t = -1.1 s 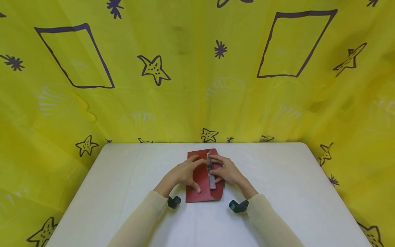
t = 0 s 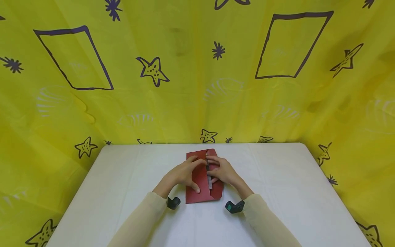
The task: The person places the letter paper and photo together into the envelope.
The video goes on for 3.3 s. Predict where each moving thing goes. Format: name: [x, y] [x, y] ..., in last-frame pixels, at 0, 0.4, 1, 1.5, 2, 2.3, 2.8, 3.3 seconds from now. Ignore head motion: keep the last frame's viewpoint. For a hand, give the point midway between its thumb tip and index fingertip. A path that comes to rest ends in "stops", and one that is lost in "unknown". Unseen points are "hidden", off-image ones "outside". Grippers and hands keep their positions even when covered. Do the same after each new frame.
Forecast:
right hand: [209, 166] [209, 165] [214, 162] [217, 160] [219, 159] [223, 156] [225, 156] [227, 155]

